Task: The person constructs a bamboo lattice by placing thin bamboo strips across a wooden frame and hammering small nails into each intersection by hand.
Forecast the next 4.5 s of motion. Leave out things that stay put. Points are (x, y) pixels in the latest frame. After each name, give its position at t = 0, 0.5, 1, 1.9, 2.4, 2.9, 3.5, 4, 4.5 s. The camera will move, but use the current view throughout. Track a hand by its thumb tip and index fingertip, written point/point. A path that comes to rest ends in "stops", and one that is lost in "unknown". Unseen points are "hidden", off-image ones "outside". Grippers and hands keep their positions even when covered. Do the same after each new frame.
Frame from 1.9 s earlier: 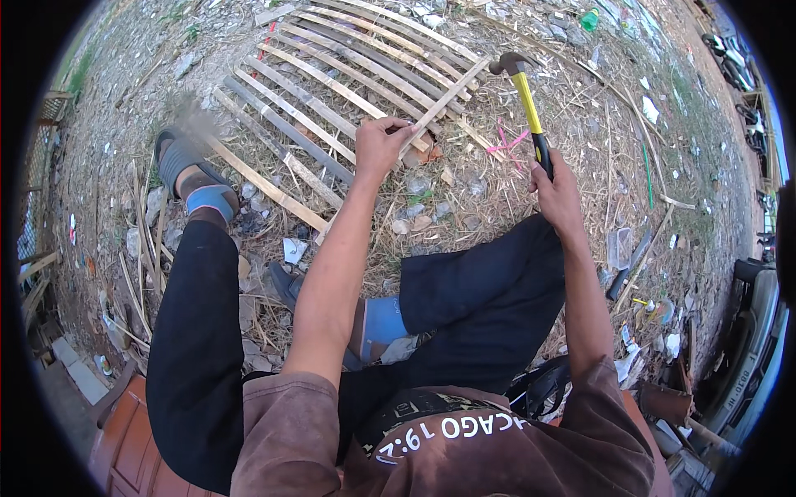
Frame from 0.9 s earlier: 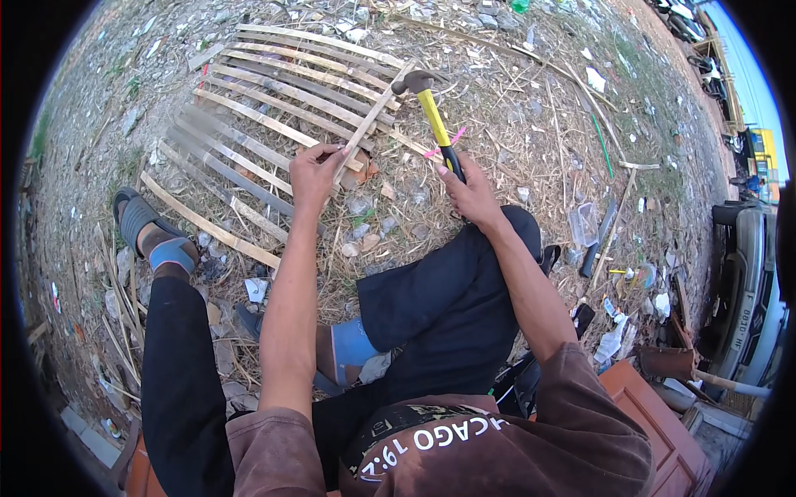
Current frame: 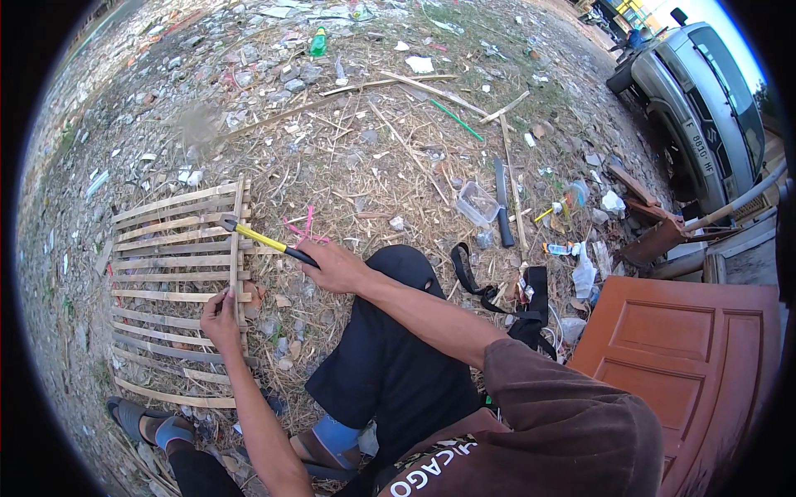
claw hammer with yellow and black handle: (269, 242) (271, 241) (268, 243) (259, 284) (263, 290) (257, 286) (246, 285) (241, 278) (239, 266)
right hand: (300, 267)/(300, 255) (302, 265)/(302, 255) (302, 265)/(301, 255) (301, 309)/(297, 295) (301, 311)/(298, 297) (293, 309)/(295, 298) (287, 309)/(290, 300) (283, 308)/(294, 302) (278, 308)/(284, 296)

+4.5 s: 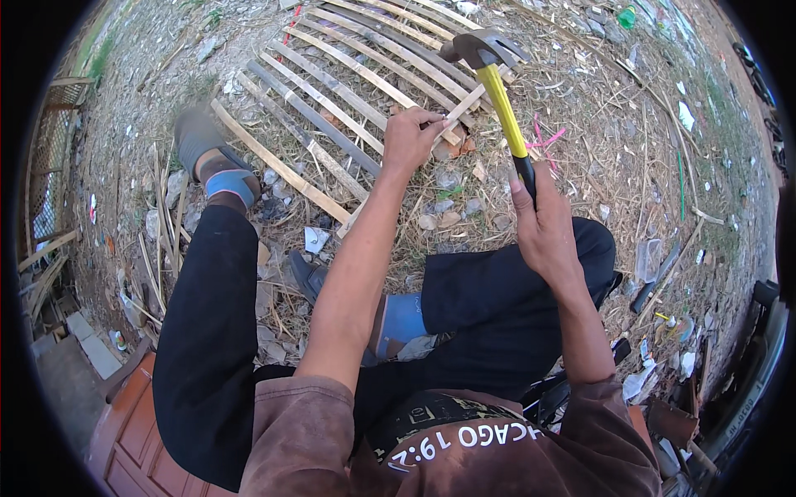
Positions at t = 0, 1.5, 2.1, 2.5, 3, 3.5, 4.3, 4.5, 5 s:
claw hammer with yellow and black handle: (506, 116) (487, 124) (495, 118) (553, 98) (481, 144) (492, 136) (485, 143) (501, 118) (486, 146)
left hand: (445, 125)/(439, 117) (447, 127)/(441, 119) (446, 125)/(439, 118) (449, 127)/(441, 120) (452, 126)/(444, 119) (453, 125)/(444, 119) (456, 124)/(446, 116) (452, 127)/(443, 115) (424, 160)/(410, 131)
right hand: (508, 183)/(517, 178) (507, 181)/(517, 186) (506, 181)/(519, 183) (525, 172)/(533, 175) (505, 189)/(517, 191) (511, 191)/(522, 189) (511, 185)/(524, 184) (514, 183)/(530, 182) (511, 192)/(521, 189)

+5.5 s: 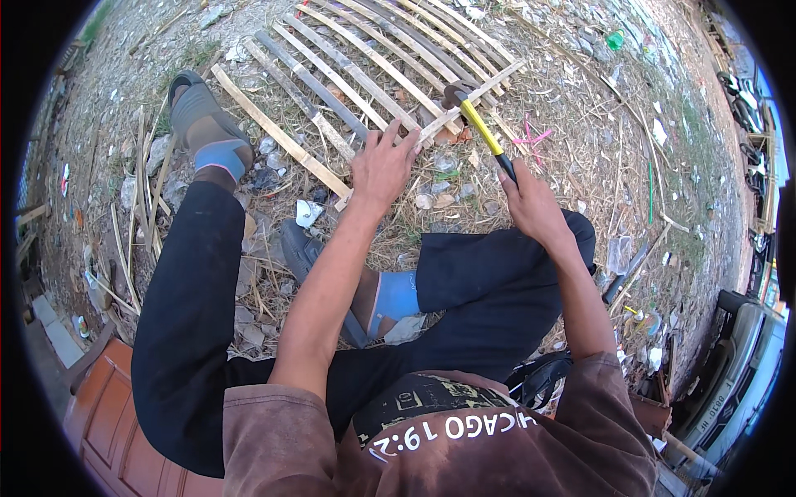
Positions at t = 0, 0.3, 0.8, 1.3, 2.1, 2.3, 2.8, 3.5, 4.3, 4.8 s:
claw hammer with yellow and black handle: (483, 130) (478, 133) (473, 132) (466, 135) (472, 141) (495, 137) (495, 155) (490, 160) (479, 145) (494, 137)
left hand: (415, 150)/(415, 130) (404, 154)/(409, 136) (404, 154)/(407, 137) (382, 149)/(391, 130) (377, 148)/(388, 131) (415, 155)/(417, 137) (412, 178)/(417, 159) (413, 169)/(416, 150) (416, 160)/(419, 143) (419, 159)/(423, 142)
right hand: (502, 176)/(513, 175) (499, 178)/(510, 177) (494, 179)/(504, 176) (490, 177)/(497, 178) (492, 184)/(497, 188) (510, 186)/(512, 194) (508, 205)/(512, 207) (502, 209)/(506, 209) (498, 190)/(504, 188) (511, 182)/(521, 181)

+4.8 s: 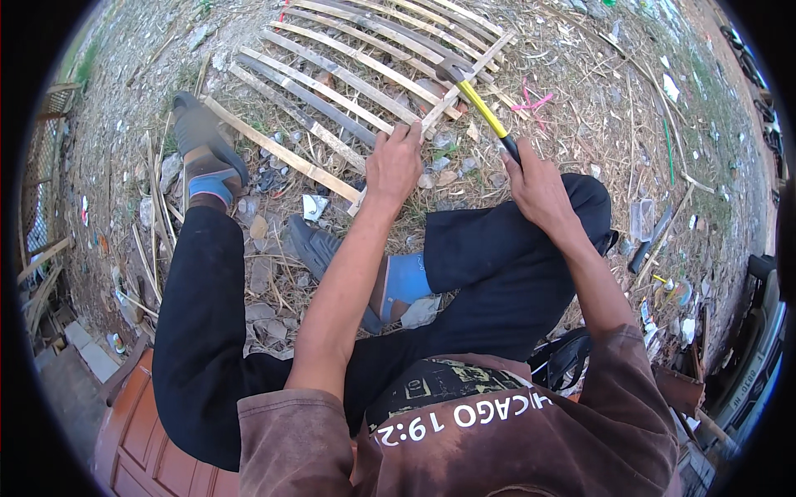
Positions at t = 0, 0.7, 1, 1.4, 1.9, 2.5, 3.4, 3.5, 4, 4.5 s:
claw hammer with yellow and black handle: (483, 109) (489, 109) (478, 111) (496, 77) (480, 117) (484, 107) (525, 78) (519, 78) (472, 124) (479, 109)
left hand: (415, 143)/(416, 125) (420, 144)/(419, 127) (410, 149)/(413, 131) (410, 146)/(410, 129) (410, 145)/(413, 127) (410, 142)/(412, 125) (375, 118)/(371, 102) (383, 127)/(379, 111) (398, 140)/(401, 122) (408, 142)/(411, 126)
right hand: (507, 154)/(518, 152) (505, 150)/(516, 148) (499, 167)/(513, 168) (511, 150)/(525, 155) (502, 165)/(515, 165) (508, 153)/(516, 152) (521, 116)/(514, 119) (519, 124)/(516, 126) (492, 166)/(499, 159) (502, 146)/(512, 146)

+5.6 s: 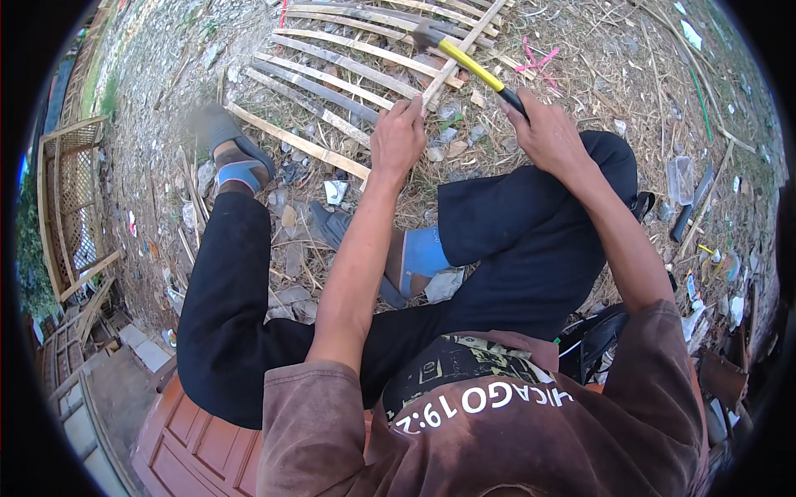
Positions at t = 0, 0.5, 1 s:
claw hammer with yellow and black handle: (473, 68) (459, 66) (487, 27)
right hand: (505, 99)/(517, 102) (498, 97)/(511, 98) (492, 80)/(510, 88)

